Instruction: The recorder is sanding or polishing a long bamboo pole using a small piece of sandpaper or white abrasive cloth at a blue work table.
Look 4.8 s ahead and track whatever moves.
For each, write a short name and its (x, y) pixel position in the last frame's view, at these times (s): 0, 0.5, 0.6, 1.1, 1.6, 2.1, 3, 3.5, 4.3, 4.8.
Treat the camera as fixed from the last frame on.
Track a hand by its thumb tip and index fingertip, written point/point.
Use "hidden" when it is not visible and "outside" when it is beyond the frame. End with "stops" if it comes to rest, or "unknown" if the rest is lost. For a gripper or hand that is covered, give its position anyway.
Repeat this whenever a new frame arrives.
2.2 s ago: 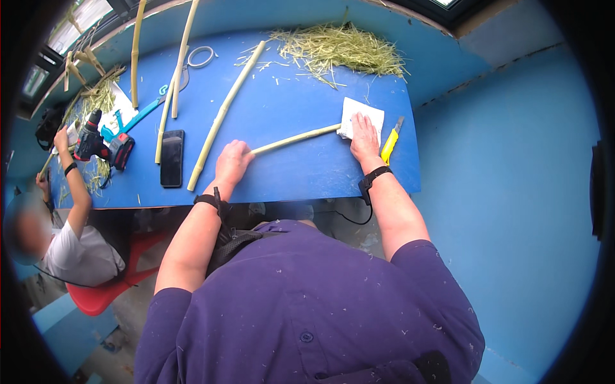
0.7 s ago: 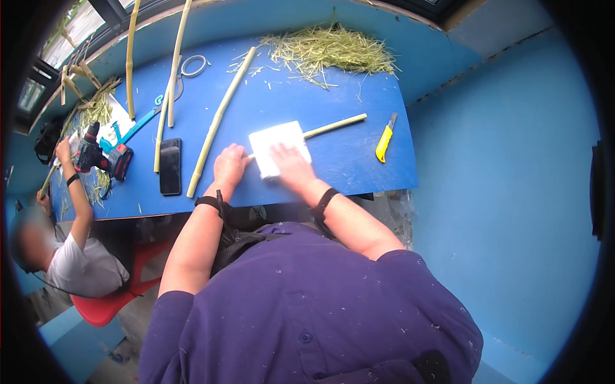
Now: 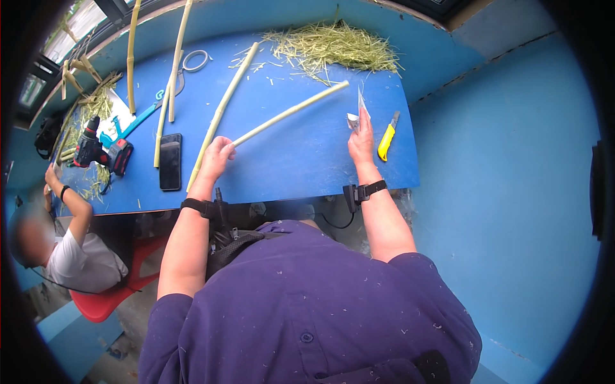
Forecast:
short bamboo pole: (286, 113) (298, 123) (298, 123) (310, 131) (293, 135) (277, 159) (216, 106) (240, 126) (276, 136) (276, 138)
white sandpaper sheet: (359, 111) (342, 121) (343, 122) (366, 132) (407, 110) (357, 111) (254, 125) (348, 62) (280, 138) (345, 111)
left hand: (232, 145)/(231, 146) (268, 163)/(267, 161) (274, 146)/(280, 140) (306, 136)/(310, 137) (308, 141)/(306, 137) (280, 159)/(281, 150) (198, 151)/(195, 147) (230, 141)/(227, 138) (259, 146)/(255, 141) (255, 151)/(246, 154)
right hand: (356, 131)/(362, 108) (342, 141)/(342, 116) (345, 142)/(346, 117) (363, 155)/(371, 130) (396, 133)/(410, 112) (360, 133)/(360, 107) (261, 117)/(257, 117) (355, 60)/(354, 55) (285, 156)/(274, 140) (344, 129)/(338, 110)

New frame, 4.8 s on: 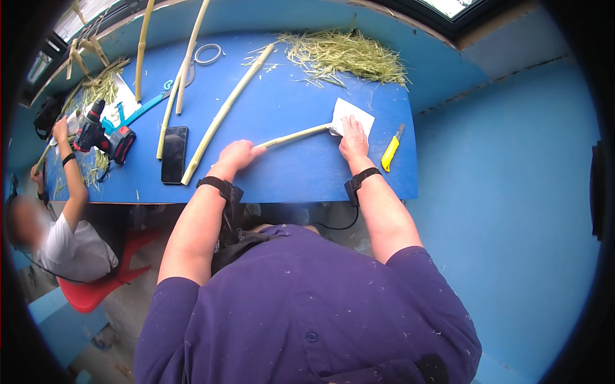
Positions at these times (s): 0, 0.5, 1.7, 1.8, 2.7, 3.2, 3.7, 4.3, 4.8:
short bamboo pole: (283, 140) (281, 142) (298, 140) (303, 137) (283, 144) stops
white sandpaper sheet: (352, 119) (289, 139) (269, 148) (275, 145) (284, 140) (347, 125) (344, 125) (332, 131) (350, 127)
left hand: (260, 151)/(250, 154) (255, 151)/(248, 156) (256, 153)/(252, 154) (256, 156)/(250, 157) (254, 152)/(251, 154) (255, 155)/(250, 155) (256, 157)/(241, 161) (256, 159)/(242, 160) (250, 159)/(244, 165)
right hand: (349, 137)/(345, 117) (285, 156)/(278, 139) (268, 168)/(261, 147) (277, 166)/(269, 146) (281, 159)/(278, 138) (346, 142)/(345, 122) (340, 142)/(342, 122) (328, 147)/(329, 128) (346, 143)/(350, 123)

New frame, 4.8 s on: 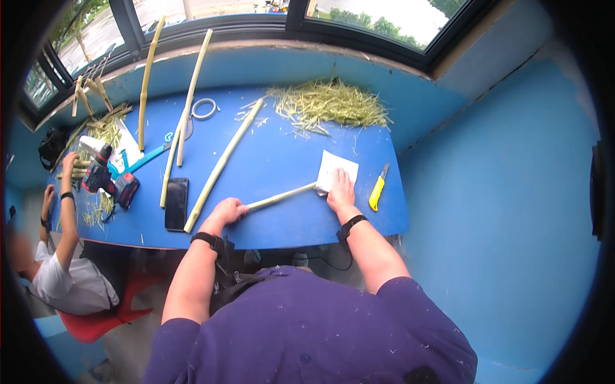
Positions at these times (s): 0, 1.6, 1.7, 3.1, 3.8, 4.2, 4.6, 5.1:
short bamboo pole: (279, 198) (286, 199) (286, 198) (276, 200) (280, 196) (293, 194) (282, 198) (281, 199)
white sandpaper sheet: (337, 173) (261, 206) (261, 207) (274, 203) (339, 179) (268, 202) (341, 180) (310, 188)
left hand: (246, 209)/(242, 215) (248, 213)/(244, 208) (248, 212)/(246, 205) (249, 210)/(247, 213) (252, 203)/(248, 205) stops
right hand: (335, 189)/(337, 169) (264, 221)/(258, 203) (259, 224)/(251, 206) (275, 219)/(268, 202) (333, 192)/(334, 175) (269, 216)/(260, 198) (337, 194)/(336, 176) (305, 202)/(305, 185)

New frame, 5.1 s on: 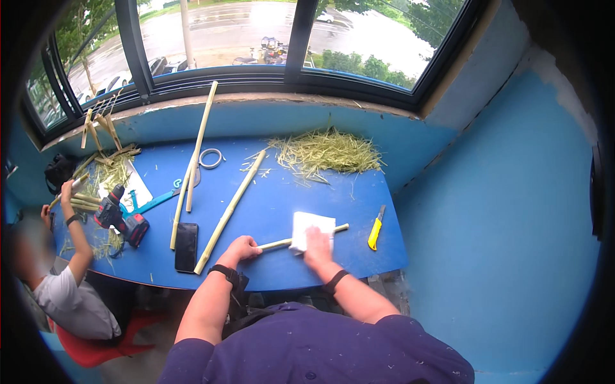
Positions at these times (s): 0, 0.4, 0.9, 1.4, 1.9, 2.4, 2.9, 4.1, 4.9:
white sandpaper sheet: (313, 232) (299, 237) (338, 225) (301, 237) (338, 228) (341, 225) (298, 241) (344, 228) (343, 223)
right hand: (308, 245)/(308, 230) (297, 251)/(294, 234) (337, 238)/(334, 221) (298, 251)/(294, 233) (334, 241)/(332, 224) (340, 240)/(337, 221) (293, 256)/(293, 238) (339, 242)/(343, 224) (342, 237)/(343, 219)

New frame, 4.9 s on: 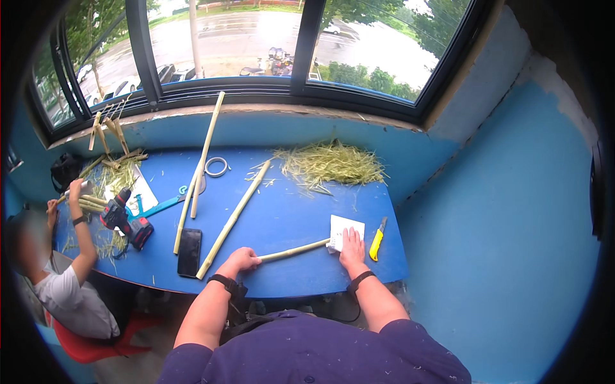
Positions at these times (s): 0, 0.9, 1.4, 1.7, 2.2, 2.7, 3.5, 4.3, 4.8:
white sandpaper sheet: (346, 234) (317, 246) (336, 236) (338, 235) (341, 234) (287, 253) (350, 233) (327, 241) (350, 234)
right hand: (345, 248)/(345, 230) (314, 259)/(316, 244) (334, 247)/(335, 231) unknown

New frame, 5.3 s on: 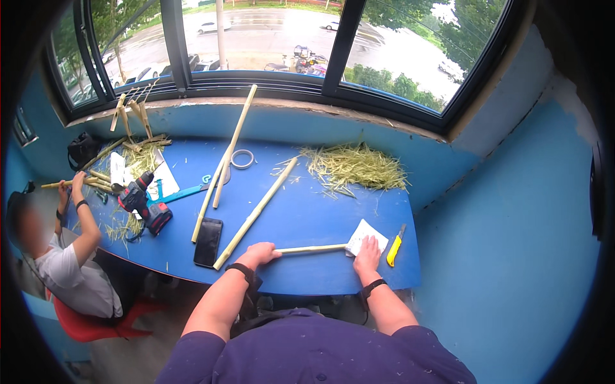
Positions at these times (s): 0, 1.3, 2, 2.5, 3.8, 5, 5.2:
white sandpaper sheet: (367, 240) hidden (300, 251) (359, 238) (368, 241) (332, 250) (297, 253)

